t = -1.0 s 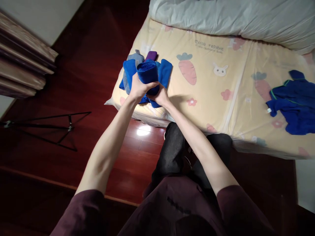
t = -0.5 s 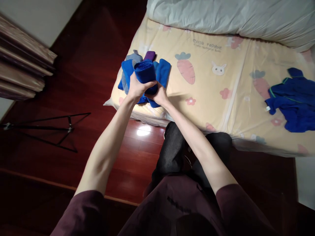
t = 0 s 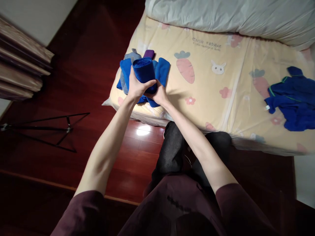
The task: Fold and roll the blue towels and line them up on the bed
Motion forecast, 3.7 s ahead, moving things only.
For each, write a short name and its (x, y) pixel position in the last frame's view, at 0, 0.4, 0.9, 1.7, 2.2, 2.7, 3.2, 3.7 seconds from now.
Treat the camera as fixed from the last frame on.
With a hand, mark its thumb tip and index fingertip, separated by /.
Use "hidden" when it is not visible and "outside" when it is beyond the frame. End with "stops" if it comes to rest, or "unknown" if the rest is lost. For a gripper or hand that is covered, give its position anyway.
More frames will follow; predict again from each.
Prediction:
rolled blue towel: (145, 74) (151, 85) stops
long blue towel with white tag: (293, 107) (293, 107) (293, 107) (293, 107) (296, 109) (258, 119) (226, 130) (213, 139)
right hand: (143, 92)/(149, 79) (168, 106)/(180, 90) (214, 157)/(210, 153) (248, 124)/(254, 120) (266, 109)/(270, 107) (207, 129)/(205, 126) (188, 158)/(184, 152) (179, 167)/(174, 163)

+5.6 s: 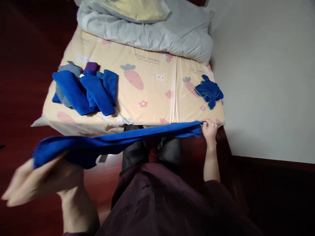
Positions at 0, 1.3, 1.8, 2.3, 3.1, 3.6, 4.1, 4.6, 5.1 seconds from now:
long blue towel with white tag: (123, 140) (64, 175) (67, 177) (95, 153) (163, 134) (172, 121) (174, 119) (174, 94) (166, 89)
right hand: (206, 124)/(201, 123) (131, 147)/(130, 143) (153, 142)/(149, 142) (182, 124)/(180, 123) (216, 126)/(217, 127) (224, 113)/(226, 115) (231, 117)/(232, 116) (224, 89)/(224, 89) (204, 103)/(202, 104)

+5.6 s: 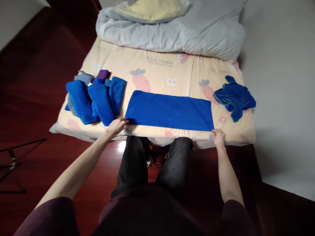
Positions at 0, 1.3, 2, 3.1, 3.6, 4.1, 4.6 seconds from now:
long blue towel with white tag: (170, 111) (166, 115) (166, 116) (175, 116) (176, 117) (178, 116) (177, 119)
left hand: (124, 124)/(129, 125) (151, 118)/(150, 111) (151, 119)/(151, 110) (150, 118)/(150, 110) (135, 117)/(134, 110) (142, 117)/(142, 109) (180, 117)/(182, 111)
right hand: (213, 132)/(210, 131) (153, 117)/(153, 109) (190, 120)/(192, 115) (201, 121)/(204, 116) stops

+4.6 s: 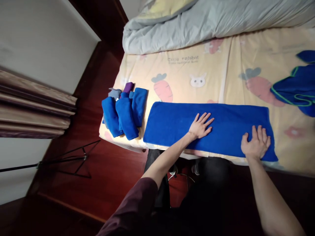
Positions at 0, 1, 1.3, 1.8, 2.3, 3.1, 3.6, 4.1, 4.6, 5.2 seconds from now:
long blue towel with white tag: (207, 128) (203, 127) (203, 127) (203, 127) (193, 126) (184, 127) (182, 125) (183, 124) (182, 124) (186, 125)
left hand: (211, 127)/(213, 118) (160, 103)/(162, 101) (156, 99)/(155, 94) (163, 111)/(159, 104) (167, 123)/(166, 115) (169, 124)/(166, 114) (168, 123)/(167, 123) (169, 125)/(166, 115) stops
right hand: (246, 133)/(253, 126) (246, 133)/(252, 125) (246, 133)/(252, 126) (245, 135)/(252, 125) (246, 135)/(252, 125) (171, 118)/(172, 111) (219, 114)/(224, 106) (244, 112)/(251, 105) (250, 111)/(256, 103) (250, 130)/(255, 120)

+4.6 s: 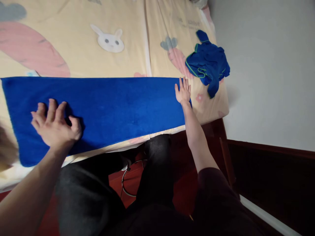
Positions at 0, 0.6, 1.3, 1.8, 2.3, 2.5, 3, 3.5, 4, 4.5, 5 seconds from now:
long blue towel with white tag: (111, 110) (116, 110) (119, 109) (128, 105) stops
right hand: (176, 83)/(179, 76) (179, 102)/(181, 92) (193, 112)/(192, 104) (201, 142)/(205, 132) (180, 201)/(179, 180) (165, 191)/(166, 176) (158, 188)/(157, 175) (150, 190)/(147, 178) (132, 179)/(128, 172) (131, 143)/(134, 137) (135, 136)/(136, 132)

